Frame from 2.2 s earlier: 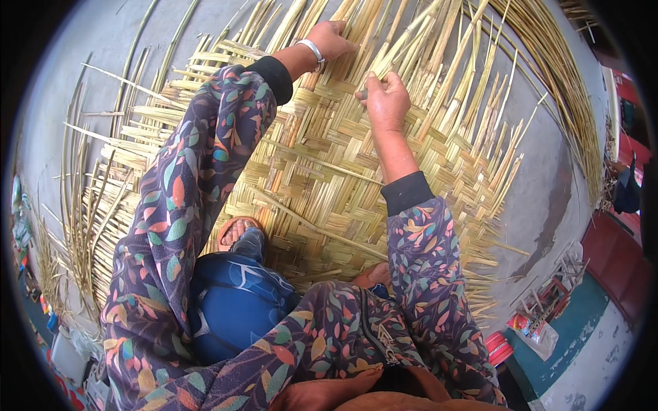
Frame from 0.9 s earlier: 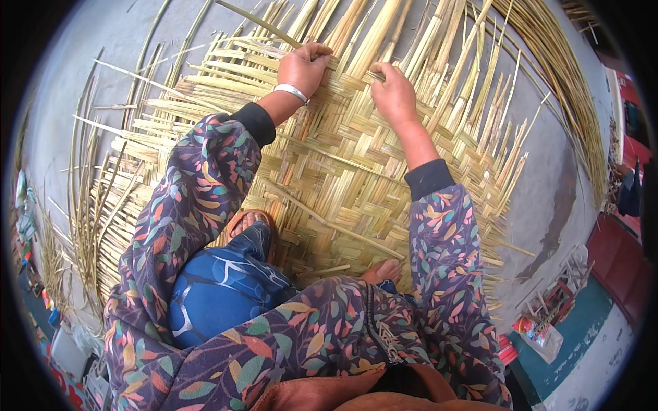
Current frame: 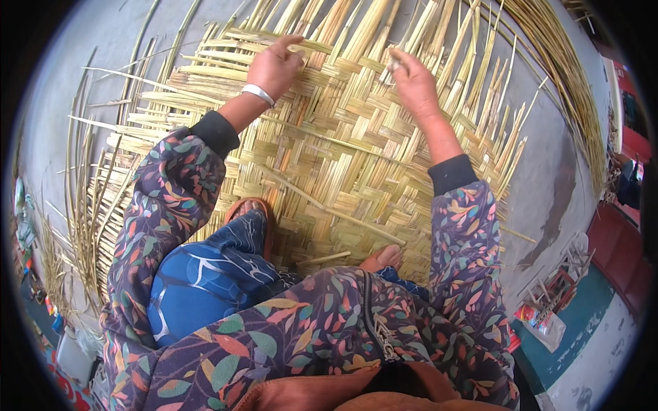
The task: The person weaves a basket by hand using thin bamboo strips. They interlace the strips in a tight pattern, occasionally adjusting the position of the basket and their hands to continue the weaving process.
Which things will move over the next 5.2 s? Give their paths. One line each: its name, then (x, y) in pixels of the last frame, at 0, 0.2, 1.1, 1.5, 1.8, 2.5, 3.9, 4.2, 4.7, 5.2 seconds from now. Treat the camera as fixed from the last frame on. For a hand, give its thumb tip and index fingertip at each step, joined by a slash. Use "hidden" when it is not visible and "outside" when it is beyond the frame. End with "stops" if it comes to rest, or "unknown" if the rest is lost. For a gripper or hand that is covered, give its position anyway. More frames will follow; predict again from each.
short greenish bamboo strip: (306, 44) (311, 45) (309, 51) (303, 48) (301, 47) (297, 46) (274, 39) (258, 35) (298, 43) (311, 47)
left hand: (310, 54)/(307, 43) (354, 77)/(344, 70) (362, 85)/(346, 78) (371, 71)/(357, 63) (385, 49)/(371, 38) (393, 51)/(375, 42) (387, 48)/(381, 42) (384, 44)/(377, 38) (370, 50)/(364, 44) (372, 97)/(350, 84)
right hand: (394, 66)/(388, 51) (403, 47)/(402, 32) (389, 23)/(385, 23) (399, 23)/(393, 25) (396, 23)/(397, 28) (394, 22)/(396, 26) (385, 60)/(376, 57) (379, 59)/(374, 58) (381, 55)/(385, 64) (377, 56)/(386, 64)

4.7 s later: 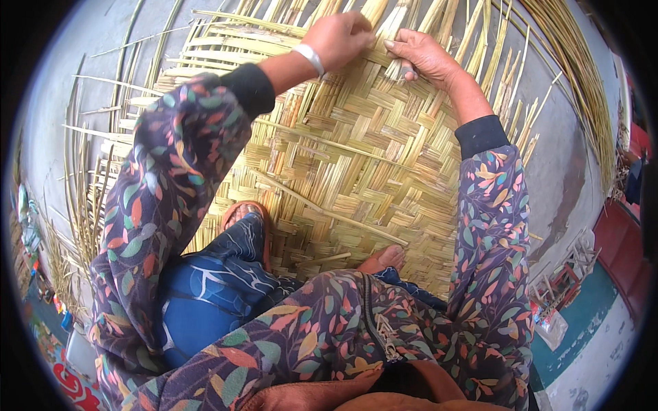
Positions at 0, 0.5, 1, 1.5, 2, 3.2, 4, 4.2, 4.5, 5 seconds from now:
short greenish bamboo strip: (296, 33) (310, 36) stops
left hand: (372, 38)/(366, 31) (376, 87)/(352, 73) (366, 83)/(351, 70) (357, 78)/(351, 70) (355, 78)/(351, 70) (367, 78)/(353, 67) (362, 85)/(355, 71) (365, 84)/(352, 70) stops
right hand: (385, 43)/(389, 52) (381, 44)/(391, 51) (374, 41)/(387, 51) (373, 41)/(386, 51) (372, 40)/(382, 47) (380, 39)/(383, 37) (384, 39)/(389, 37) (389, 40)/(391, 36) stops

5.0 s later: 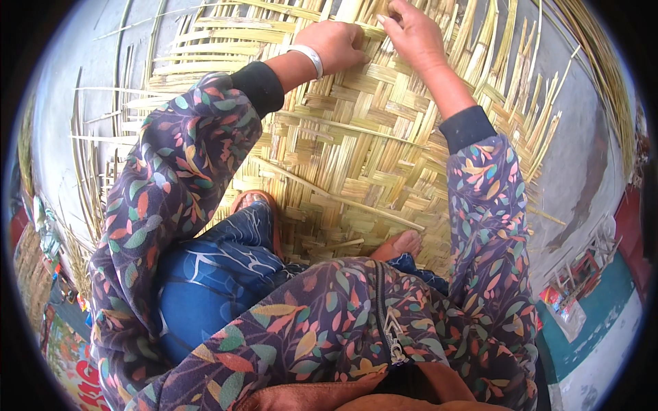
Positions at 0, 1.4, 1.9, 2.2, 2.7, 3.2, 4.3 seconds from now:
left hand: (367, 58)/(353, 47) outside (315, 3)/(301, 1) (313, 16)/(298, 12) (318, 6)/(301, 7) (313, 7)/(299, 8) outside
right hand: (386, 16)/(393, 12) (385, 17)/(400, 14) (386, 16)/(404, 7) (378, 26)/(405, 5) (377, 29)/(387, 16) (363, 45)/(374, 28) (361, 54)/(367, 32)

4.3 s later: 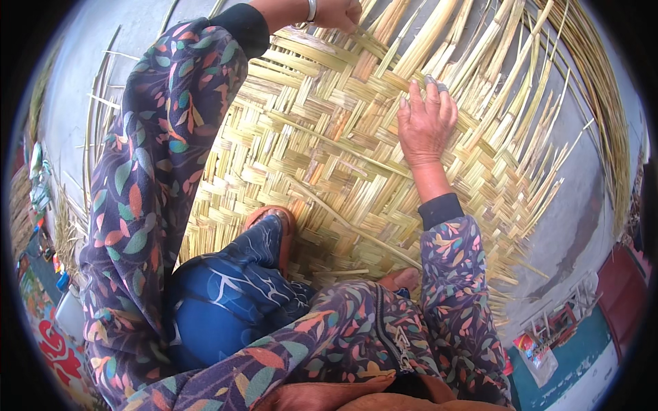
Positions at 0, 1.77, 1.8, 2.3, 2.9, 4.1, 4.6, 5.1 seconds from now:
short greenish bamboo strip: (358, 38) (343, 44) (337, 41) (337, 41) hidden hidden hidden hidden
long flattened yellow bamboo strip: hidden hidden hidden hidden hidden (437, 326) (432, 324) (420, 320)
left hand: (351, 31)/(350, 25) (326, 41)/(313, 33) (318, 38)/(304, 30) (218, 131)/(210, 118) (245, 122)/(243, 111) (381, 154)/(389, 151) (360, 147)/(368, 142) (342, 143)/(350, 138)
right hand: (404, 102)/(415, 84) (399, 110)/(413, 87) (399, 110)/(413, 87) (410, 108)/(420, 86) (513, 235)/(522, 221) (404, 326)/(403, 327) (425, 328)/(426, 328) (408, 316)/(409, 318)

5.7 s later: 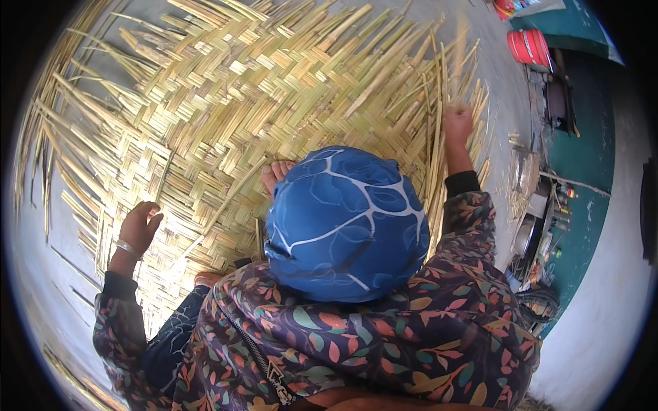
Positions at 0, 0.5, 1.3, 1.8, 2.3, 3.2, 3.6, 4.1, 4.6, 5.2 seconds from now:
long flattened yellow bamboo strip: (458, 101) (406, 63) (125, 198) (96, 211) (137, 186) (118, 222) (116, 208) (134, 177) (106, 224) (60, 151)
left hand: (159, 216)/(156, 209) (138, 152)/(165, 148) (67, 264)/(69, 255) (116, 300)/(117, 298) (113, 280)/(113, 276) (103, 272)/(100, 258) (99, 243)/(109, 236) (98, 209)/(102, 198) (75, 281)/(70, 273) unknown
right hand: (451, 106)/(455, 109) (317, 47)/(307, 48) (224, 131)/(231, 129) outside (153, 89)/(140, 77) (117, 198)/(136, 192) (120, 201)/(126, 187) (144, 193)/(151, 179) (130, 188)/(147, 178) (84, 124)/(95, 113)

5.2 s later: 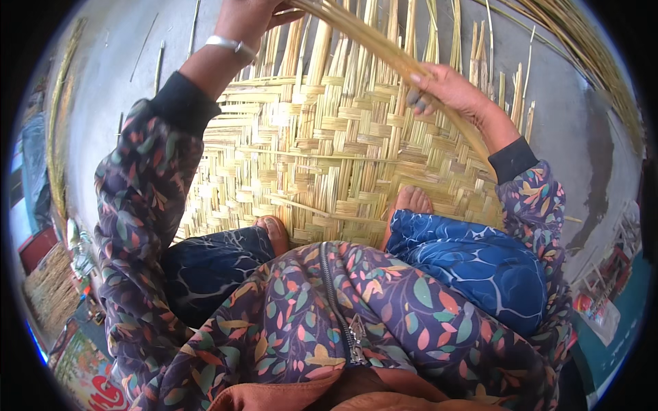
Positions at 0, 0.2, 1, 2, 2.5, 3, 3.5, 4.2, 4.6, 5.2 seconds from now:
long flattened yellow bamboo strip: (382, 49) (432, 23) (438, 34) (446, 49) (444, 49) (433, 51) (435, 56) (439, 47) (395, 38) (390, 80)
left hand: outside (330, 24)/(332, 22) (355, 30)/(352, 37) (344, 12)/(367, 19) (375, 34)/(395, 32) (392, 31)/(405, 36) (397, 24)/(410, 34) (416, 41)/(422, 45) (414, 48)/(420, 51) (328, 65)/(314, 61)
right hand: (411, 75)/(405, 77) (439, 46)/(433, 45) (440, 57)/(436, 54) (443, 60)/(438, 59) (439, 62)/(434, 63) (431, 65)/(425, 65) (431, 71)/(427, 72) (436, 70)/(434, 71) (430, 66)/(427, 63) (422, 91)/(419, 90)

